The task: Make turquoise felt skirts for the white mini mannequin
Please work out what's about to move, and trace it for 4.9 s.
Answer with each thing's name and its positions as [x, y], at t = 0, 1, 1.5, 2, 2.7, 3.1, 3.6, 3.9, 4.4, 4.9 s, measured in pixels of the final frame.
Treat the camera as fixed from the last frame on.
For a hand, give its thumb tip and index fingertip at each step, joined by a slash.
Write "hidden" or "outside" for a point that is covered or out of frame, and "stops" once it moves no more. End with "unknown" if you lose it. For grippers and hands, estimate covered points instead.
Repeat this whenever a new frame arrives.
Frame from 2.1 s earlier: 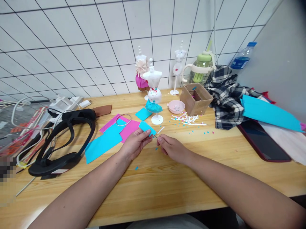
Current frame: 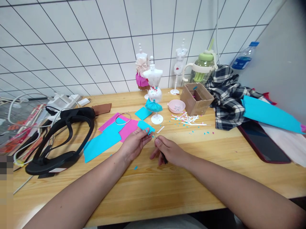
small black thread snips: [160, 148] [161, 150] [160, 145] [159, 140] [160, 140] [160, 141] [166, 145] [166, 145] [163, 144] [162, 143]
left hand: [150, 129]/[148, 131] [153, 131]/[153, 133] [151, 130]/[150, 131] [152, 132]/[151, 133] [155, 135]/[155, 134] stops
right hand: [154, 140]/[156, 147] [154, 139]/[153, 144] [155, 140]/[156, 147] [159, 138]/[162, 147] stops

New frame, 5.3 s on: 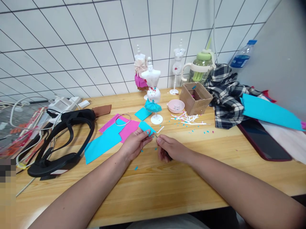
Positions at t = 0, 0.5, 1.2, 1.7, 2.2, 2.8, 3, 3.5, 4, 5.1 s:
small turquoise felt piece with zigzag edge: [147, 128] [148, 128] [147, 128] [148, 130] [149, 132] [150, 133] [150, 131] [150, 132] [145, 133] [130, 120]
small black thread snips: [162, 146] [160, 147] [161, 148] [158, 138] [159, 139] [159, 140] [159, 139] [168, 133] [164, 137] [170, 140]
left hand: [151, 131]/[151, 132] [152, 131]/[152, 133] [151, 132]/[152, 133] [152, 134]/[152, 134] [154, 136]/[153, 136] [154, 136]/[154, 135] [154, 136]/[154, 134] [154, 135]/[154, 134] [148, 134]/[148, 130] [137, 121]/[136, 121]
right hand: [155, 138]/[158, 146] [154, 138]/[154, 143] [155, 140]/[154, 145] [161, 138]/[161, 146] [160, 137]/[163, 147] [158, 140]/[165, 146] [158, 139]/[165, 146] [158, 139]/[159, 135] [162, 138]/[159, 137] [172, 141]/[163, 139]

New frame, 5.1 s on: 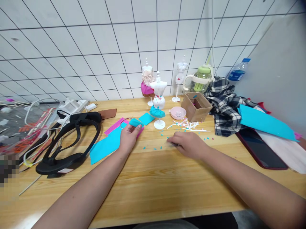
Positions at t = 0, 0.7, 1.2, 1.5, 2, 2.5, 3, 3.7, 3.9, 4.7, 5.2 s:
small turquoise felt piece with zigzag edge: [136, 123] [136, 123] [138, 124] [137, 123] [137, 123] [137, 123] [137, 124] [140, 125] [150, 131] [160, 140] [160, 142]
small black thread snips: [173, 144] [175, 139] [159, 141] [143, 156] [166, 132] [165, 140] [168, 147] [188, 125] [196, 128] stops
left hand: [142, 125]/[141, 125] [143, 125]/[142, 126] [144, 126]/[143, 127] [143, 126]/[142, 127] [143, 126]/[142, 126] [143, 126]/[141, 126] [144, 126]/[142, 126] [146, 128]/[145, 128] [156, 134]/[154, 134] [160, 139]/[161, 134] [161, 144]/[160, 139]
right hand: [175, 145]/[166, 143] [178, 135]/[171, 133] [163, 141]/[162, 142] [147, 152]/[146, 155] [169, 130]/[167, 131] [169, 139]/[159, 137] [171, 145]/[164, 142] [187, 125]/[190, 121] [178, 126]/[176, 124] [166, 141]/[164, 141] [164, 140]/[164, 142]

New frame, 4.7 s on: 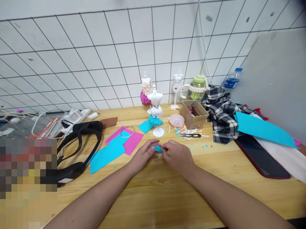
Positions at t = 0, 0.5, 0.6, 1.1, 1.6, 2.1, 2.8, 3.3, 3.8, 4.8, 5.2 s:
small turquoise felt piece with zigzag edge: [158, 149] [158, 150] [159, 150] [159, 152] [165, 145] [163, 152] [154, 151] [152, 151] stops
small black thread snips: [192, 135] [192, 135] [192, 135] [192, 135] [192, 135] [192, 135] [192, 135] [192, 135] [191, 133] [177, 139] [162, 149]
left hand: [158, 148]/[160, 142] [159, 152]/[158, 147] [159, 153]/[159, 148] [155, 148]/[157, 149] [158, 157]/[157, 150] [152, 152]/[160, 139] [160, 151]/[159, 148] [157, 147]/[156, 144] [155, 146]/[156, 146] stops
right hand: [164, 149]/[162, 150] [163, 149]/[162, 151] [164, 147]/[164, 149] [165, 145]/[166, 147] [174, 136]/[174, 137] [167, 146]/[167, 148] [159, 154]/[161, 156] [164, 149]/[161, 151] [197, 131]/[193, 131] [178, 141]/[177, 139] [162, 151]/[166, 158]

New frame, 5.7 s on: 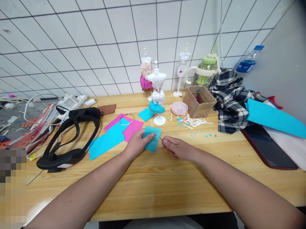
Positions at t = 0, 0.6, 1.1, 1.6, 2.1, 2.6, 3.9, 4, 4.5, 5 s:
left hand: [156, 134]/[156, 135] [157, 134]/[157, 135] [156, 135]/[156, 136] [158, 138]/[158, 139] [158, 139]/[158, 140] [158, 140]/[158, 140] [158, 137]/[157, 138] stops

